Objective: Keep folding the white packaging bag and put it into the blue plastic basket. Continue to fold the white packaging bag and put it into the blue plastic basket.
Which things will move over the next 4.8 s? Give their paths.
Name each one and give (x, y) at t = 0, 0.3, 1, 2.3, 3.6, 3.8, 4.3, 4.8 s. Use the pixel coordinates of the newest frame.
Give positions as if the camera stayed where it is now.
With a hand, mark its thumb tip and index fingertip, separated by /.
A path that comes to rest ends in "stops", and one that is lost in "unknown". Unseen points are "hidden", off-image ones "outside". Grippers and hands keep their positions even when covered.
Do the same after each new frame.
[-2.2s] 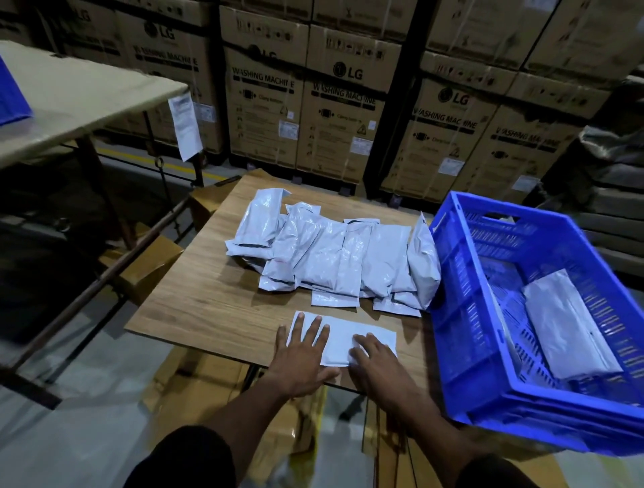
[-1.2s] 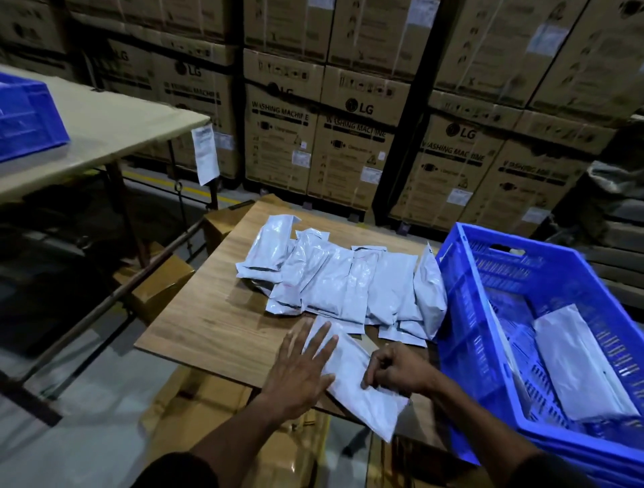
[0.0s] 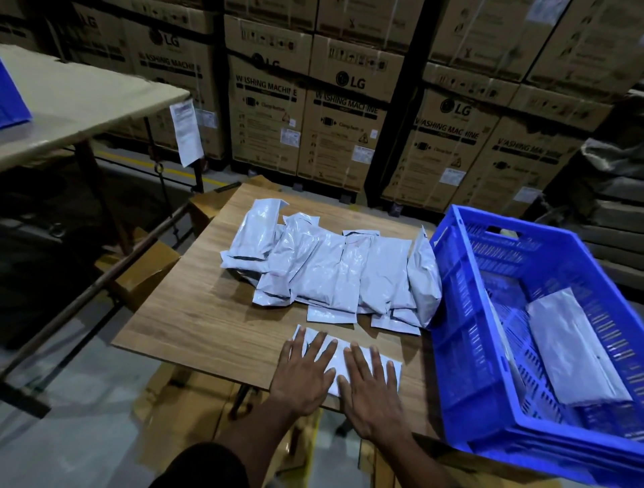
white packaging bag: (345, 366) (343, 364) (346, 369) (334, 347) (557, 335) (557, 340) (567, 345) (567, 349)
left hand: (328, 378)/(325, 360) (325, 379)/(322, 358) (319, 374)/(322, 349) (306, 345)/(325, 324) (386, 378)/(374, 347) stops
right hand: (345, 381)/(349, 361) (359, 379)/(365, 351) (339, 387)/(339, 363) (355, 403)/(339, 391) (559, 340)/(544, 326) (561, 347)/(552, 336) (562, 348)/(558, 343) (548, 300)/(553, 294)

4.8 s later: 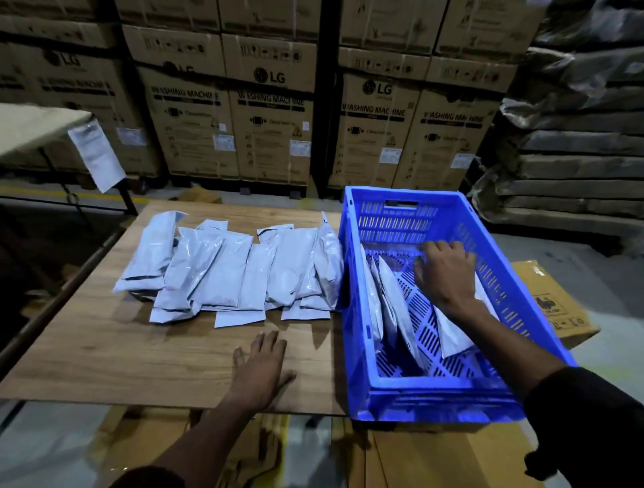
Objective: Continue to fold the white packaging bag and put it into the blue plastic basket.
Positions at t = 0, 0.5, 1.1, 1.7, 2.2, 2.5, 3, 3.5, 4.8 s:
white packaging bag: (291, 265) (291, 265) (291, 265) (288, 270) (292, 270) (280, 305) (237, 354) (248, 375) (250, 367)
left hand: (294, 368)/(284, 339) (227, 374)/(221, 349) (217, 387)/(214, 363) (219, 386)/(214, 362) (219, 386)/(215, 362) (219, 385)/(205, 352) (193, 374)/(177, 347) (232, 386)/(228, 362) (233, 382)/(235, 355)
right hand: (422, 264)/(427, 257) (276, 291)/(278, 277) (275, 329)/(281, 304) (265, 323)/(280, 304) (275, 327)/(292, 284) (263, 344)/(298, 300) (254, 388)/(258, 340) (235, 393)/(243, 354) (247, 385)/(256, 354)

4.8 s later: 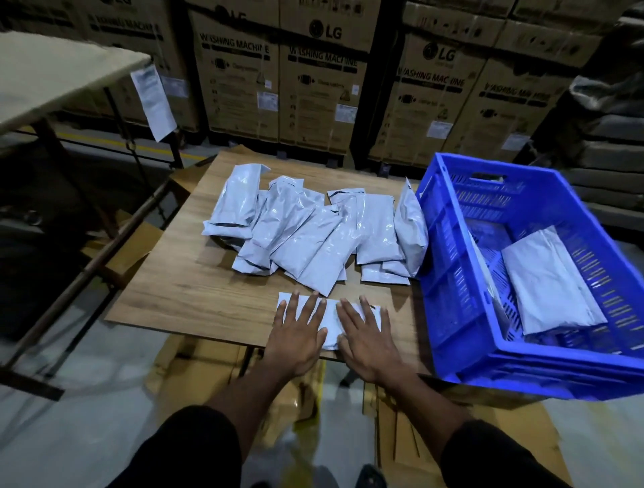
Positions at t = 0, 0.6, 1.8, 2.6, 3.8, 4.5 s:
left hand: (321, 332)/(318, 308) (320, 334)/(314, 312) (297, 352)/(304, 316) (306, 327)/(310, 297) (329, 331)/(324, 305) (327, 338)/(329, 311)
right hand: (341, 336)/(342, 309) (337, 337)/(335, 311) (341, 336)/(335, 310) (365, 318)/(343, 316) (343, 335)/(350, 308) (341, 350)/(344, 311)

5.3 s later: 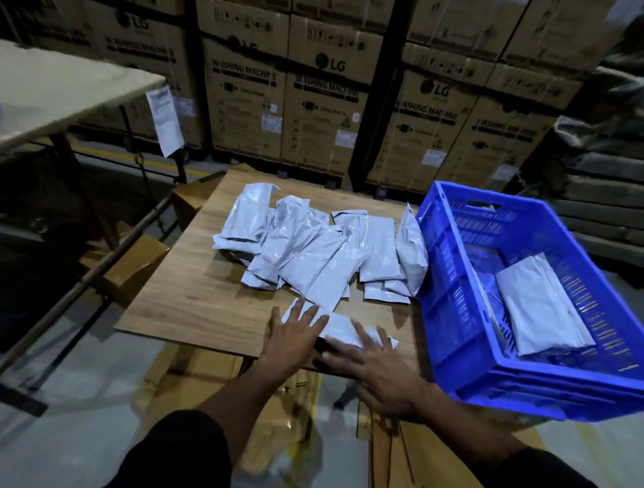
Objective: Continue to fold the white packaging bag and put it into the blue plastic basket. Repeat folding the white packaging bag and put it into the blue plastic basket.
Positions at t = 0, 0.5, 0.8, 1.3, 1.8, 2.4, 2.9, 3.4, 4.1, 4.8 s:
white packaging bag: (340, 329) (340, 302) (402, 269) (535, 255) (523, 301) stops
white packaging bag: (337, 275) (337, 275) (337, 275) (337, 275) (337, 275) (337, 275) (337, 275) (337, 275) (340, 281) (351, 313)
left hand: (304, 343)/(321, 320) (316, 312)/(317, 270) (347, 336)/(343, 301) (379, 345)/(372, 318) (378, 344)/(374, 316) (377, 345)/(372, 316) (381, 345)/(373, 318) (335, 354)/(326, 337) (311, 341)/(303, 309) (314, 342)/(304, 305)
right hand: (352, 381)/(325, 353) (355, 343)/(350, 337) (408, 291)/(397, 279) (543, 269)/(531, 255) (520, 310)/(512, 299) (521, 329)/(518, 318) (515, 298)/(510, 291) (416, 235)/(412, 235) (327, 313)/(335, 294) (345, 354)/(352, 309)

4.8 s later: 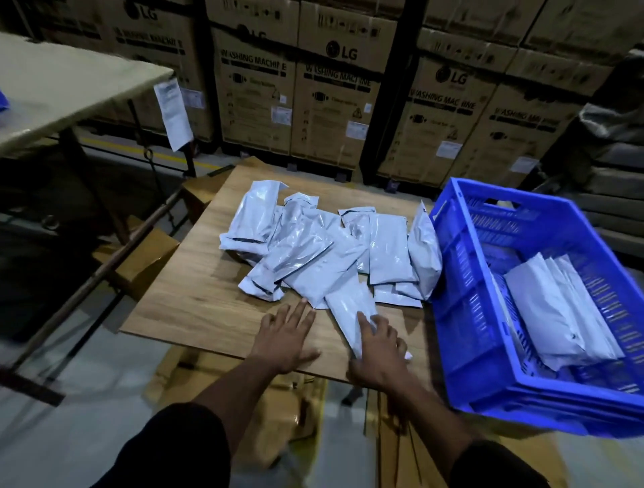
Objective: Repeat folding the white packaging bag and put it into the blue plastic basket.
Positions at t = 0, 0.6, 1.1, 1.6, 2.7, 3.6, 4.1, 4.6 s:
white packaging bag: (360, 317) (349, 343) (350, 341) (350, 344) (348, 345) (350, 345) (354, 338) (347, 324)
left hand: (321, 349)/(311, 308) (332, 365)/(323, 344) (339, 353)/(337, 328) (342, 354)/(341, 326) (341, 352)/(331, 331) (339, 352)/(331, 332) (307, 356)/(331, 329) (324, 339)/(321, 299)
right hand: (353, 361)/(361, 314) (352, 355)/(349, 330) (353, 351)/(349, 323) (351, 352)/(349, 326) (355, 354)/(362, 333) (354, 373)/(357, 336) (378, 382)/(343, 348) (378, 336)/(356, 332)

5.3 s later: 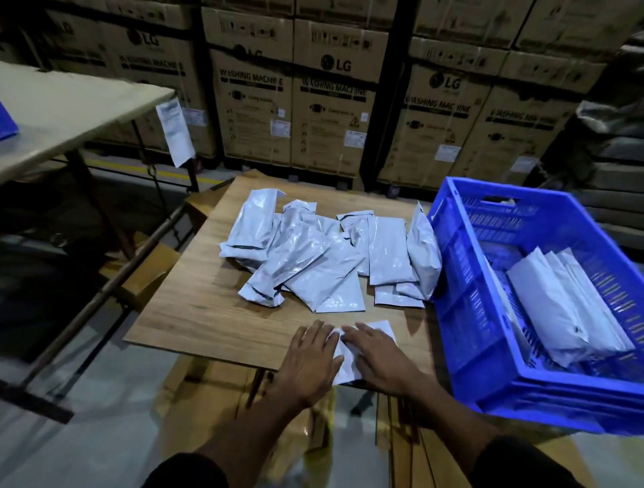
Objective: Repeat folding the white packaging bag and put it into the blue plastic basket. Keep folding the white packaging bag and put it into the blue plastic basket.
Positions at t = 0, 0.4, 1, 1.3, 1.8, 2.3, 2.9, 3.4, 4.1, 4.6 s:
white packaging bag: (349, 351) (348, 352) (349, 350) (345, 352) (347, 353) (345, 350) (352, 345) (359, 334) (413, 285) (569, 250)
left hand: (338, 360)/(332, 343) (339, 361)/(332, 340) (335, 364)/(334, 335) (333, 366)/(333, 339) (334, 370)/(324, 344) (333, 372)/(324, 343) (333, 352)/(335, 320) (311, 340)/(338, 314) (352, 349)/(346, 321) (382, 376)/(369, 350)
right hand: (358, 355)/(344, 333) (347, 357)/(343, 333) (353, 356)/(362, 325) (350, 366)/(350, 336) (350, 367)/(348, 333) (350, 363)/(349, 329) (360, 380)/(360, 365) (373, 380)/(344, 360) (422, 298)/(410, 285) (577, 269)/(559, 258)

